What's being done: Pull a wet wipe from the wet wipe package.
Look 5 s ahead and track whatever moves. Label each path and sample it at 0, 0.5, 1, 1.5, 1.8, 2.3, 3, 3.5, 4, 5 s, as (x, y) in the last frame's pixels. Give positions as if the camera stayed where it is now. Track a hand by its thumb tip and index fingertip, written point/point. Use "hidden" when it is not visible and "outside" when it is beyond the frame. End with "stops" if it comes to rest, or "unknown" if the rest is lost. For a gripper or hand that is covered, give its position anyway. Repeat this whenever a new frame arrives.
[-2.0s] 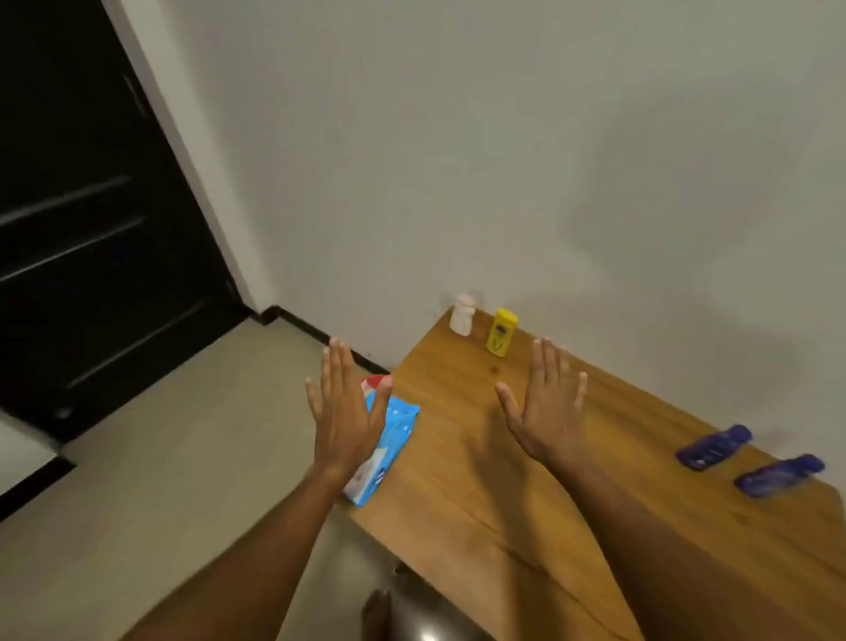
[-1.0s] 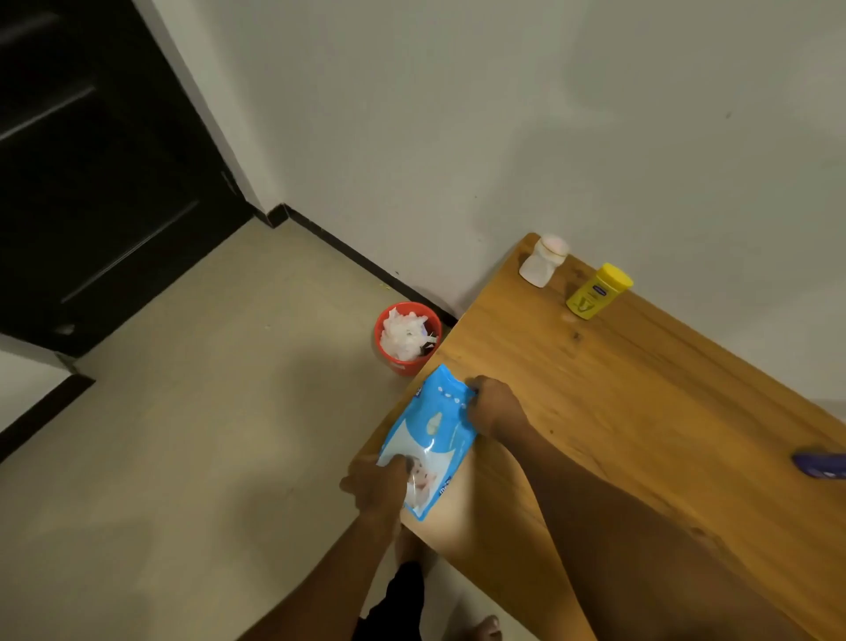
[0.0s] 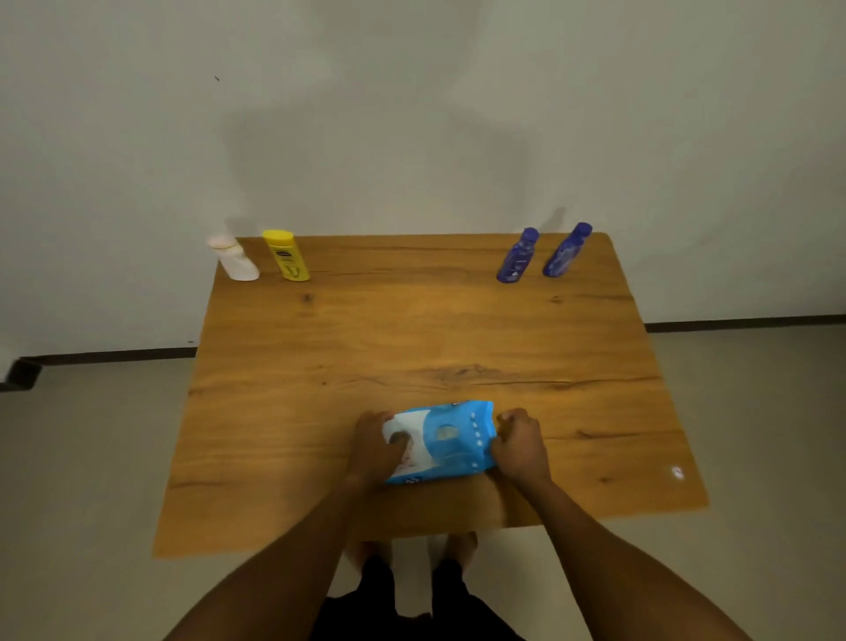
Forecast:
blue wet wipe package: (440, 443) (439, 446) (437, 445) (434, 449) (440, 457) (442, 474) (442, 474) (442, 474) (442, 474) (447, 441)
white wet wipe: hidden hidden hidden hidden hidden (466, 419) (453, 437) (455, 407) (456, 389) (507, 397)
left hand: (404, 440)/(390, 424) (413, 457)/(404, 413) (386, 473)/(384, 437) (392, 461)/(385, 424) (442, 446)/(443, 412) (465, 442)/(455, 417) (440, 413)/(450, 400) (437, 416)/(445, 394) (438, 388)/(457, 363) (417, 446)/(403, 446)
right hand: (496, 443)/(501, 425) (458, 433)/(461, 425) (455, 429)/(460, 436) (458, 436)/(462, 436) (462, 425)/(465, 425) (473, 402)/(480, 376) (463, 448)/(464, 426) (464, 411)/(469, 401) (496, 386)/(498, 397) (523, 382)/(512, 382)

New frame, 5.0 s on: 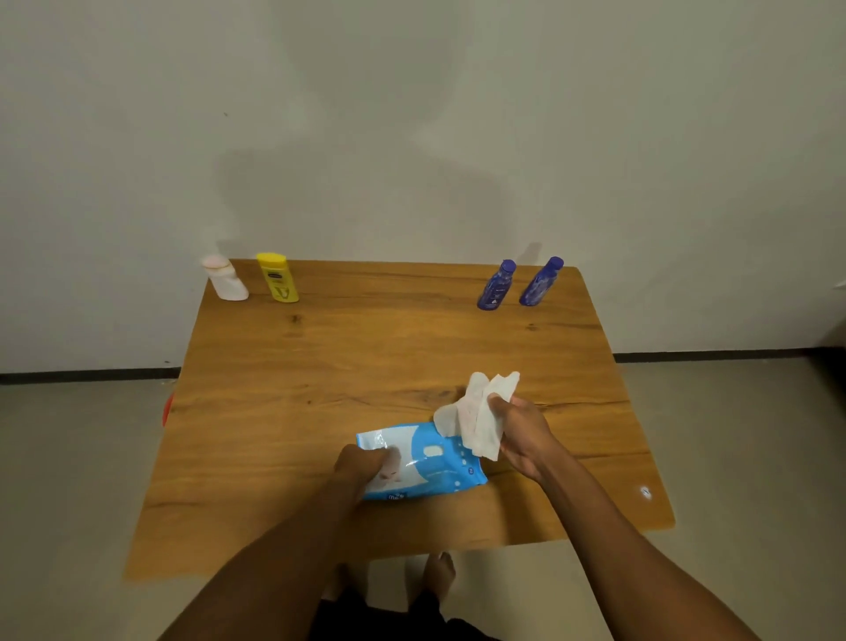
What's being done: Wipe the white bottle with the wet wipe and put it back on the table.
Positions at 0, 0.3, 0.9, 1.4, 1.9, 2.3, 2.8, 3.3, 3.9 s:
blue wet wipe package: (420, 461) (427, 459) (213, 459) (184, 488) (187, 495) (187, 490) (184, 477) stops
white wet wipe: (477, 414) (484, 407) (371, 407) (296, 418) (290, 430) (297, 415) (263, 366) (224, 334) (260, 345)
white bottle: (225, 279) (225, 279) (225, 279) (225, 279) (225, 279) (225, 279) (216, 286) (243, 290) (250, 317)
left hand: (392, 466)/(377, 468) (404, 468)/(405, 453) (193, 486)/(197, 478) (186, 522)/(174, 524) (197, 580)/(203, 586) (166, 516)/(145, 528) (194, 302)/(186, 284) (212, 287)/(214, 270) (197, 284)/(209, 283)
right hand: (492, 399)/(482, 399) (497, 392)/(488, 389) (381, 388)/(369, 393) (300, 399)/(292, 406) (299, 402)/(295, 410) (308, 386)/(297, 397) (280, 336)/(267, 344) (240, 308)/(236, 315) (276, 321)/(274, 322)

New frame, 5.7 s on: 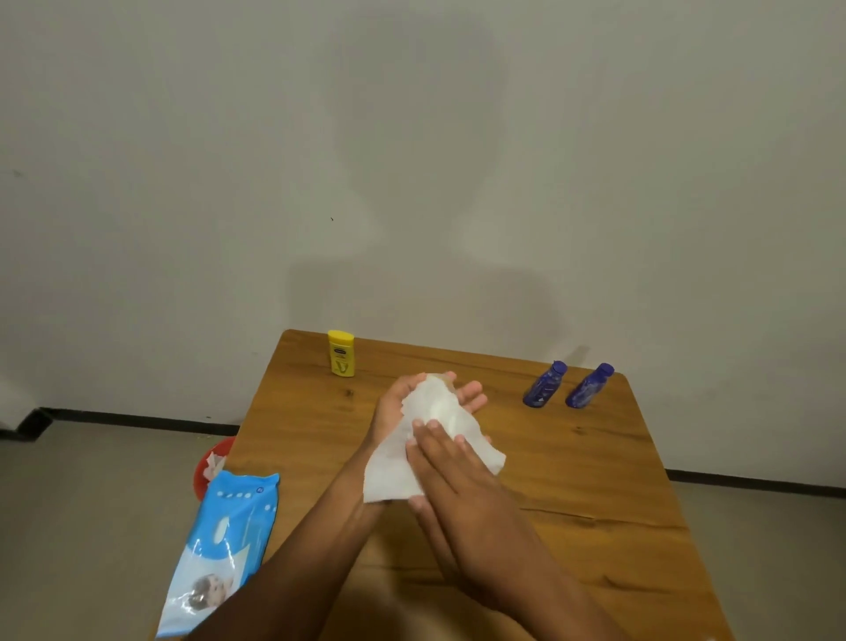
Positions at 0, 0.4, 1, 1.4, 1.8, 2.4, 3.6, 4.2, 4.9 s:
white wet wipe: hidden (451, 429) (540, 378) (546, 461) (506, 429) (467, 422) (558, 439) (591, 361) (527, 375)
white bottle: hidden hidden (501, 432) (478, 401) (464, 368) (472, 386) (469, 392) (487, 401) (486, 413)

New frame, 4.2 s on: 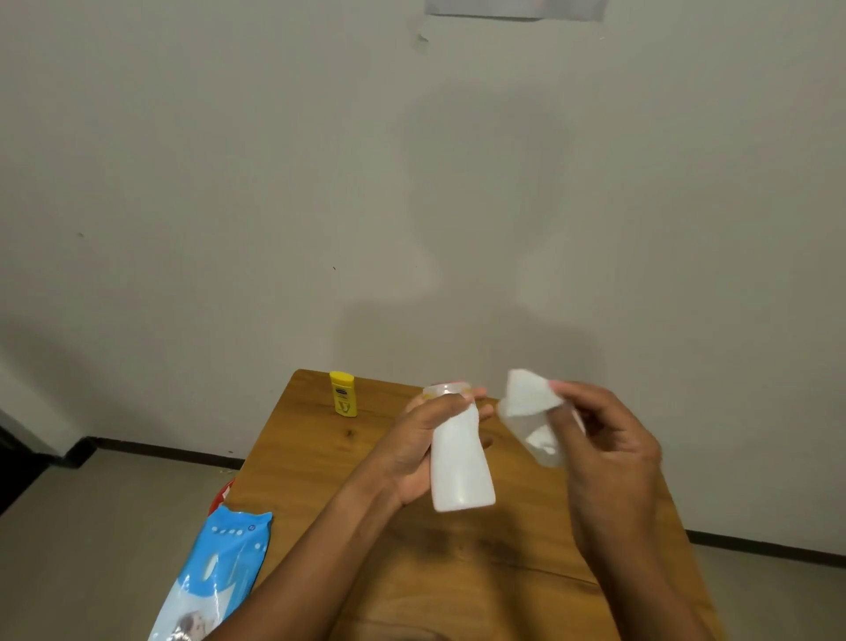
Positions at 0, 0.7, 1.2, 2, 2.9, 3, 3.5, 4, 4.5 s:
white wet wipe: (534, 414) (482, 424) (449, 415) (441, 480) (483, 441) (473, 442) (436, 446) (452, 435) (505, 418)
white bottle: (457, 449) (457, 461) (457, 470) (437, 417) (415, 425) (418, 427) (402, 412) (421, 407) (452, 421)
left hand: (479, 403)/(477, 388) (458, 395)/(509, 422) (445, 389)/(492, 412) (412, 359)/(448, 371) (369, 383)/(417, 390) (369, 384)/(418, 394) (352, 375)/(395, 389) (396, 360)/(430, 382) (499, 440)/(464, 350)
right hand: (552, 404)/(556, 384) (466, 464)/(445, 421) (475, 448)/(452, 407) (452, 529)/(418, 510) (503, 452)/(509, 424) (487, 443)/(493, 418) (449, 461)/(438, 448) (454, 467)/(440, 458) (526, 425)/(518, 405)

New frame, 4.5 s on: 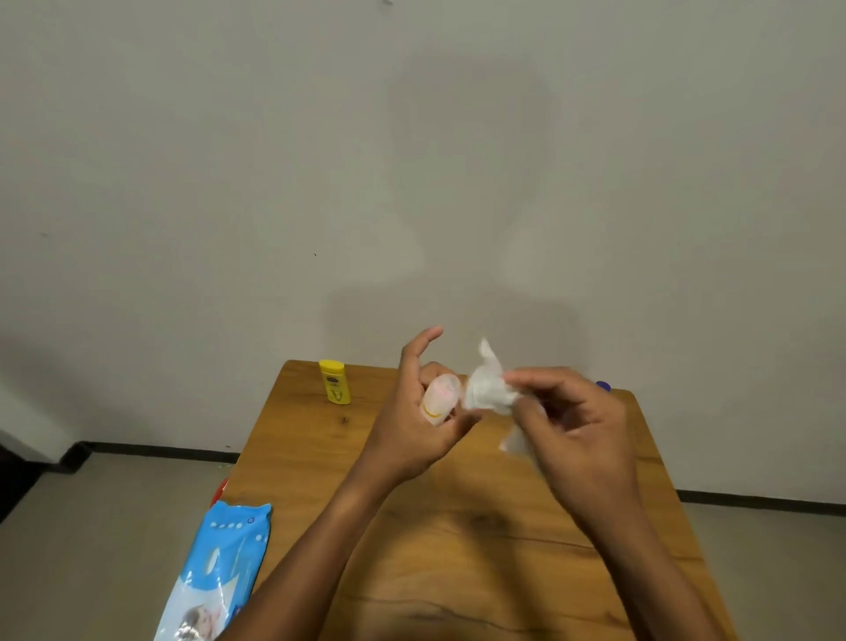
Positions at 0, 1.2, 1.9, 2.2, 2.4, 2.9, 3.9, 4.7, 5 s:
white wet wipe: (493, 393) (442, 376) (491, 398) (491, 396) (507, 394) (514, 391) (519, 395) (514, 367) (460, 407)
white bottle: (440, 399) hidden (451, 433) (466, 453) (486, 461) (478, 431) (494, 459) (458, 391) (437, 372)
left hand: (489, 414)/(449, 328) (420, 344)/(457, 365) (425, 360)/(486, 387) (469, 376)/(516, 434) (481, 383)/(523, 429) (464, 368)/(543, 425) (489, 393)/(523, 422) (436, 369)/(485, 385) (424, 366)/(470, 387)
right hand: (514, 398)/(505, 378) (432, 437)/(419, 399) (468, 387)/(469, 363) (476, 366)/(479, 355) (488, 364)/(505, 356) (513, 356)/(511, 317) (507, 364)/(524, 349) (527, 354)/(515, 344) (448, 440)/(441, 388)

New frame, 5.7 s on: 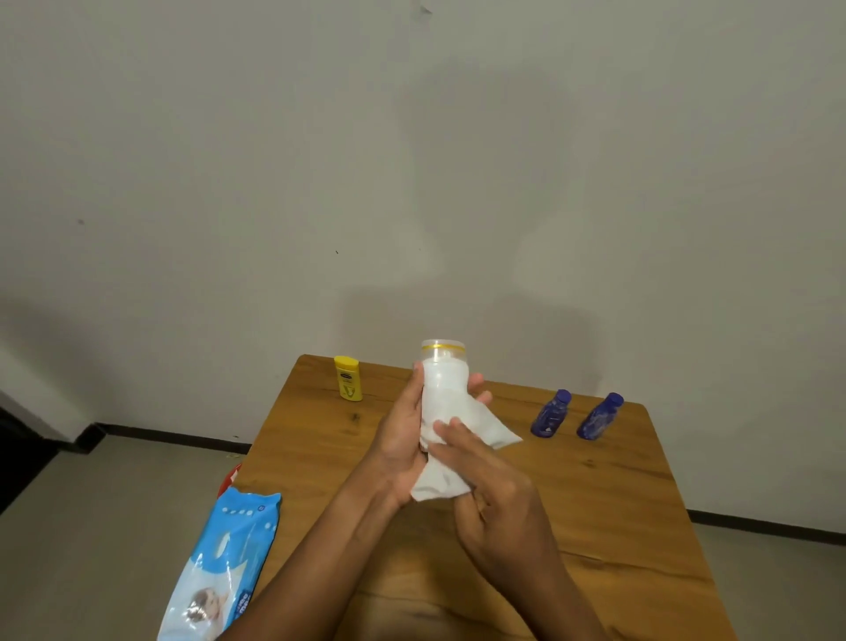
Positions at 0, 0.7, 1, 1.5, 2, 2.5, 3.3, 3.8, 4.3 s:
white wet wipe: (461, 441) (484, 404) (438, 466) (476, 413) (445, 509) (333, 479) (284, 419) (319, 388) (317, 364)
white bottle: (446, 387) (447, 417) (445, 406) (449, 451) (343, 472) (253, 431) (230, 373) (252, 362) (247, 352)
left hand: (425, 361)/(483, 384) (425, 382)/(466, 385) (427, 391)/(480, 411) (429, 419)/(467, 421) (315, 438)/(351, 440) (242, 403)/(259, 407) (228, 367)/(233, 357) (249, 353)/(257, 349) (244, 344)/(252, 338)
right hand: (468, 483)/(437, 431) (504, 396)/(477, 379) (457, 497)/(427, 442) (487, 443)/(483, 392) (449, 504)/(432, 511) (346, 467)/(338, 465) (275, 427)/(285, 400) (277, 398)/(304, 378) (285, 374)/(315, 364)

